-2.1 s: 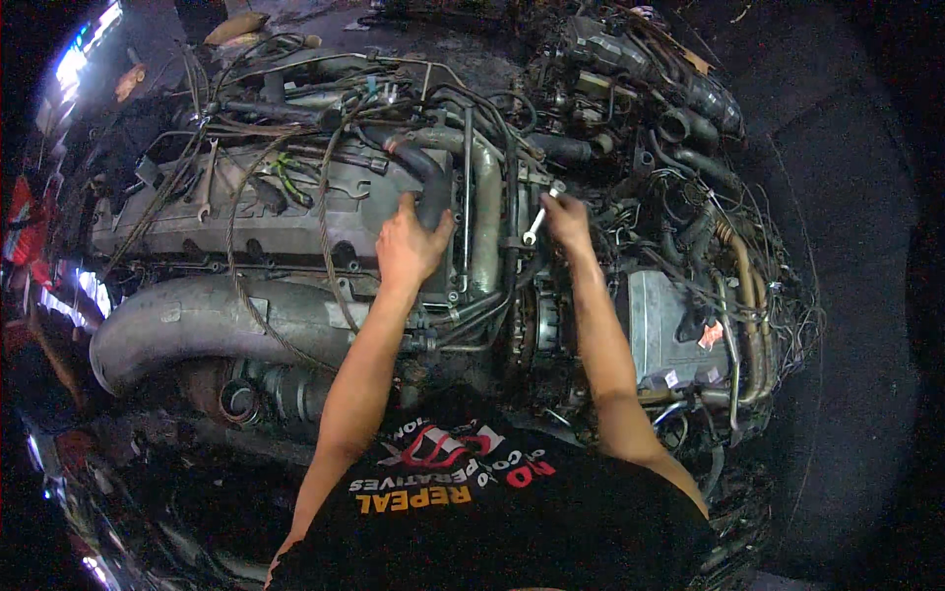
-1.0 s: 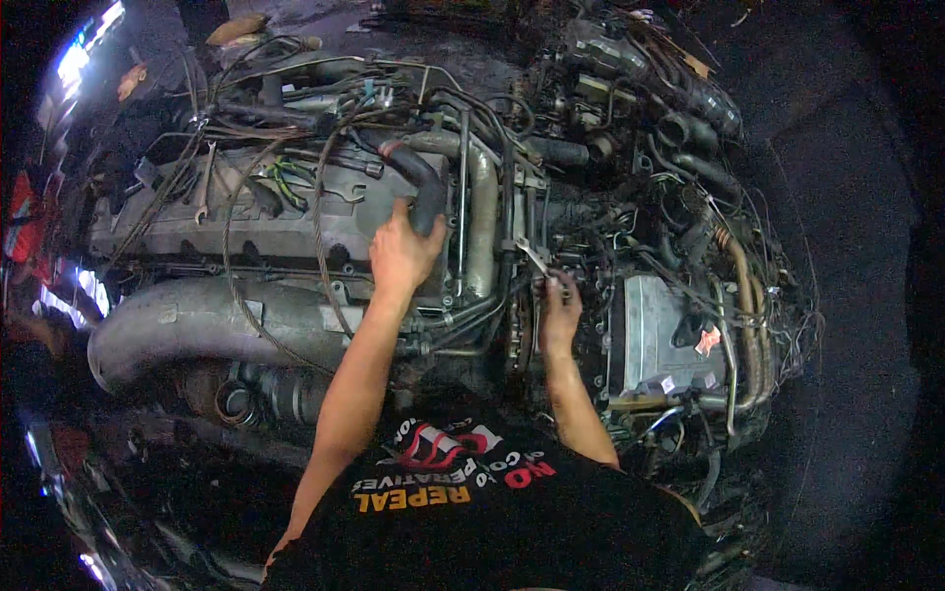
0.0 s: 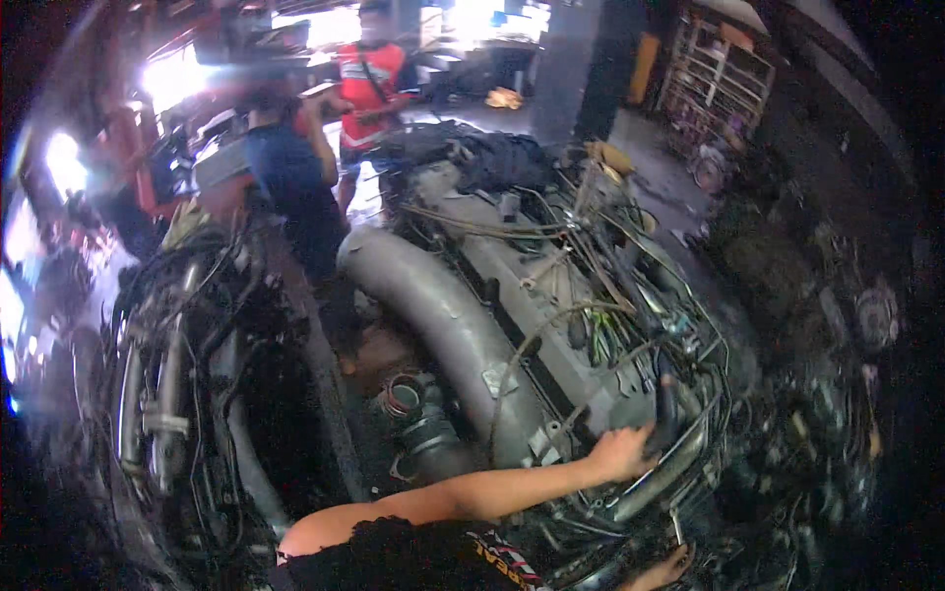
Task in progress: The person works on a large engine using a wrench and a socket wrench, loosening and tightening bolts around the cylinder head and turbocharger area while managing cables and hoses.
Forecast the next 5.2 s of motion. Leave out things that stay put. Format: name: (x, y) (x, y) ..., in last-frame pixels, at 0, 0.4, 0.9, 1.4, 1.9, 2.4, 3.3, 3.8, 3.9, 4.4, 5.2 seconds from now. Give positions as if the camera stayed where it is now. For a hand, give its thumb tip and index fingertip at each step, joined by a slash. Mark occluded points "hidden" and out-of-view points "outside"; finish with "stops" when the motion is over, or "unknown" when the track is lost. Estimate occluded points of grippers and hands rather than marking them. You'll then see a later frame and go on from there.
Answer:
silver combination wrench: (678, 530) hidden hidden hidden (655, 540) (622, 557) (647, 546) (680, 536) (683, 532) (671, 561) (643, 588)
left hand: (656, 456)/(649, 423) (656, 459)/(651, 423) (665, 500)/(690, 483) (663, 515)/(668, 506) (665, 515)/(665, 505) (667, 507)/(666, 501) (669, 507)/(669, 501) (665, 512)/(663, 506) (669, 507)/(668, 502) (668, 502)/(664, 501) (705, 522)/(731, 493)
right hand: (683, 545)/(688, 541) (709, 461)/(725, 457) (672, 487)/(684, 481) (650, 527)/(656, 522) (637, 549)/(639, 542) (633, 551)/(639, 543) (637, 554)/(640, 550) (669, 548)/(677, 545) (676, 540)/(682, 534) (660, 575)/(667, 570) outside

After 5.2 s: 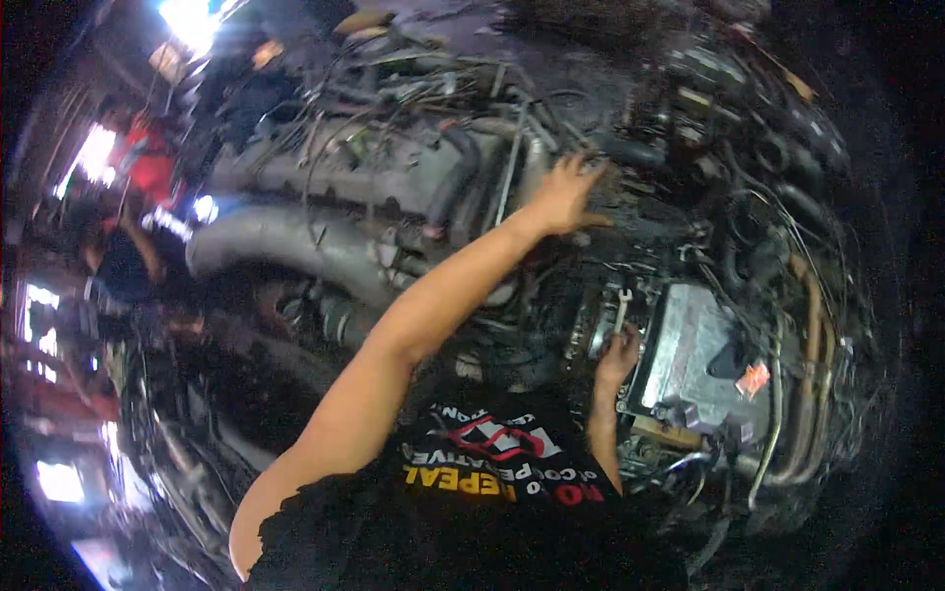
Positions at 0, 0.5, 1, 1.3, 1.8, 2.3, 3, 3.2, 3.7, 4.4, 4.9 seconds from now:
silver combination wrench: (622, 315) (461, 174) (435, 154) stops
left hand: (602, 210)/(601, 167) (448, 307)/(442, 297) (422, 310)/(413, 297) (441, 308)/(441, 261) (419, 278)/(432, 248) (423, 275)/(433, 251) (413, 272)/(419, 251) (416, 279)/(422, 258) (417, 265)/(434, 280) (449, 286)/(454, 288) (443, 300)/(451, 302)
right hand: (617, 332)/(623, 324) (477, 195)/(476, 172) (442, 220)/(442, 206) (465, 311)/(461, 294) (454, 294)/(453, 289) (449, 300)/(461, 289) (455, 296)/(460, 294) (449, 301)/(462, 292) (458, 290)/(461, 288) (466, 303)/(470, 291) (466, 305)/(460, 290)

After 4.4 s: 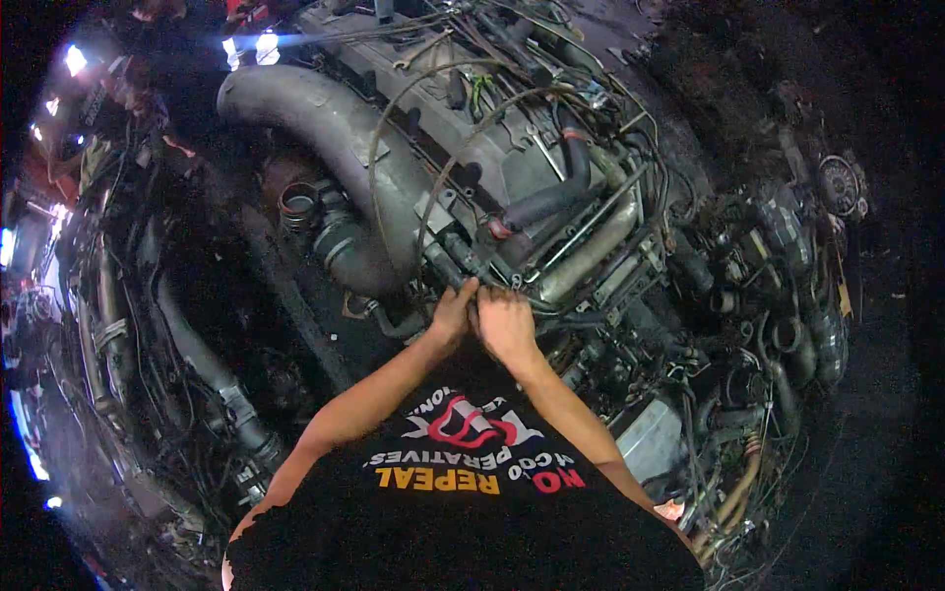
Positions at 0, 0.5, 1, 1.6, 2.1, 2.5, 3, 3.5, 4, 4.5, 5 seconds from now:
left hand: (473, 279)/(474, 282) (462, 291)/(465, 296) (464, 290)/(472, 287) (468, 277)/(475, 283) (463, 276)/(478, 288) (460, 270)/(472, 279) (466, 268)/(474, 271) (501, 305)/(522, 283) (529, 333)/(541, 300) (526, 341)/(541, 310) (541, 320)/(541, 290)
right hand: (481, 307)/(490, 297) (488, 316)/(490, 298) (481, 313)/(493, 295) (472, 307)/(490, 303) (467, 297)/(485, 291) (468, 306)/(487, 303) (478, 314)/(487, 296) (505, 330)/(505, 331) (525, 346)/(525, 336) (517, 350)/(522, 331) (524, 328)/(534, 310)

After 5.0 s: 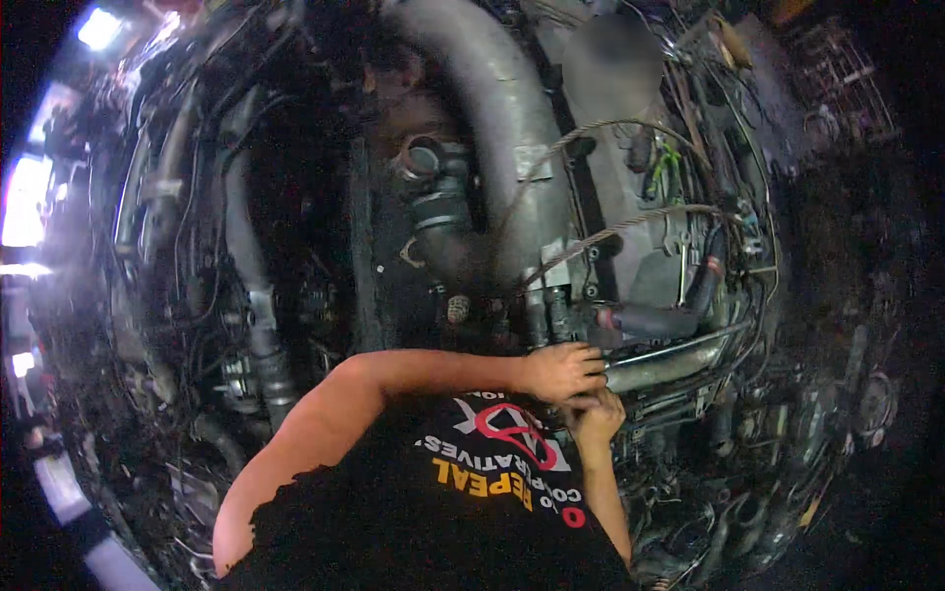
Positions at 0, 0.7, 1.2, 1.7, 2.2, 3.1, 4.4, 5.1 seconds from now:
socket with extension bar: hidden hidden hidden hidden hidden hidden (495, 123) (501, 144)
long steel breaker bar: hidden hidden hidden hidden hidden hidden (647, 343) (454, 287)
left hand: (585, 406)/(601, 381) (479, 189)/(496, 194) (502, 208)/(514, 217) (489, 179)/(521, 190) (488, 167)/(508, 180) (467, 199)/(481, 220) (479, 80)/(494, 93) (445, 80)/(455, 91)
right hand: (565, 400)/(584, 390) (597, 382)/(604, 398) (615, 397)/(619, 414) (595, 396)/(601, 401) (621, 387)/(618, 397) (701, 239)/(718, 241) (626, 363)/(660, 327) (438, 294)/(439, 237)

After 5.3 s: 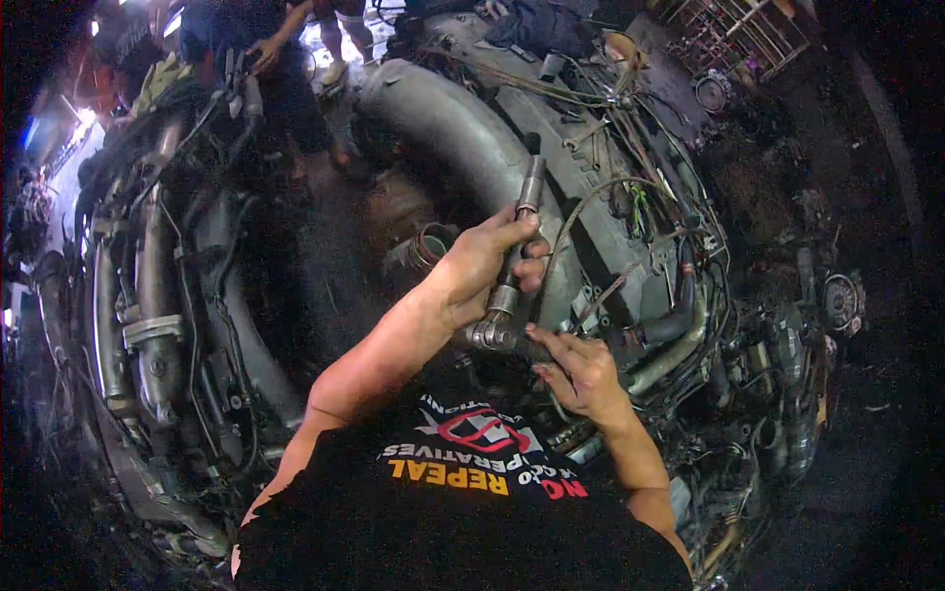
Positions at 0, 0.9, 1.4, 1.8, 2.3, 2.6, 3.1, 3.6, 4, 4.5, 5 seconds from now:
socket with extension bar: (520, 236) (379, 228) (408, 218) (422, 224) (423, 227) (419, 223) (417, 216) (421, 216) (415, 217) (425, 233) (424, 225)
long steel breaker bar: (558, 358) (389, 319) (410, 313) (403, 315) (413, 308) (413, 308) (408, 299) (423, 285) (363, 179) (352, 197) (335, 274)
left hand: (537, 215)/(547, 214) (374, 251)/(379, 239) (387, 228)/(399, 222) (396, 235)/(408, 229) (396, 219)/(394, 225) (390, 211)/(386, 217) (389, 209)/(379, 215) (393, 206)/(390, 204) (377, 214)/(372, 203) (368, 208)/(380, 226) (324, 258)/(337, 264)
right hand: (534, 367)/(533, 325) (393, 337)/(392, 321) (429, 352)/(423, 349) (413, 350)/(412, 347) (414, 339)/(417, 340) (415, 340)/(421, 343) (414, 346)/(425, 353) (449, 337)/(447, 313) (335, 123)/(339, 127) (395, 263)/(396, 262) (403, 225)/(400, 230)

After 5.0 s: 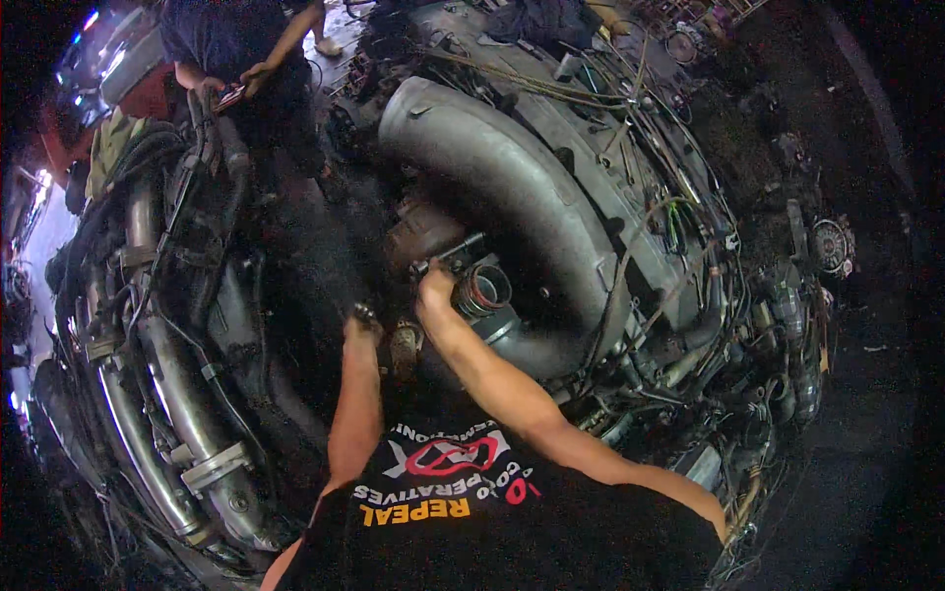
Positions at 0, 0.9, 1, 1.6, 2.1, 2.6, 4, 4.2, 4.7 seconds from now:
socket with extension bar: (452, 251) (435, 246) (431, 245) (428, 260) (428, 263) (436, 264) (459, 252) stops
long steel breaker bar: (362, 313) (603, 148) (624, 150) (603, 125) (606, 123) (594, 115) stops
left hand: (346, 298)/(362, 303) (595, 156)/(573, 142) (602, 154)/(583, 139) (567, 116)/(551, 98) (582, 120)/(566, 104) (592, 120)/(588, 107) (419, 264)/(424, 273) (422, 273)/(420, 273) (418, 263)/(424, 277)
right hand: (431, 256)/(426, 260) (404, 254)/(397, 256) (401, 257)/(394, 260) (383, 285)/(386, 282) (387, 286)/(385, 286) (393, 282)/(388, 284) (431, 257)/(420, 265) (434, 251)/(427, 260) (446, 253)/(424, 260)

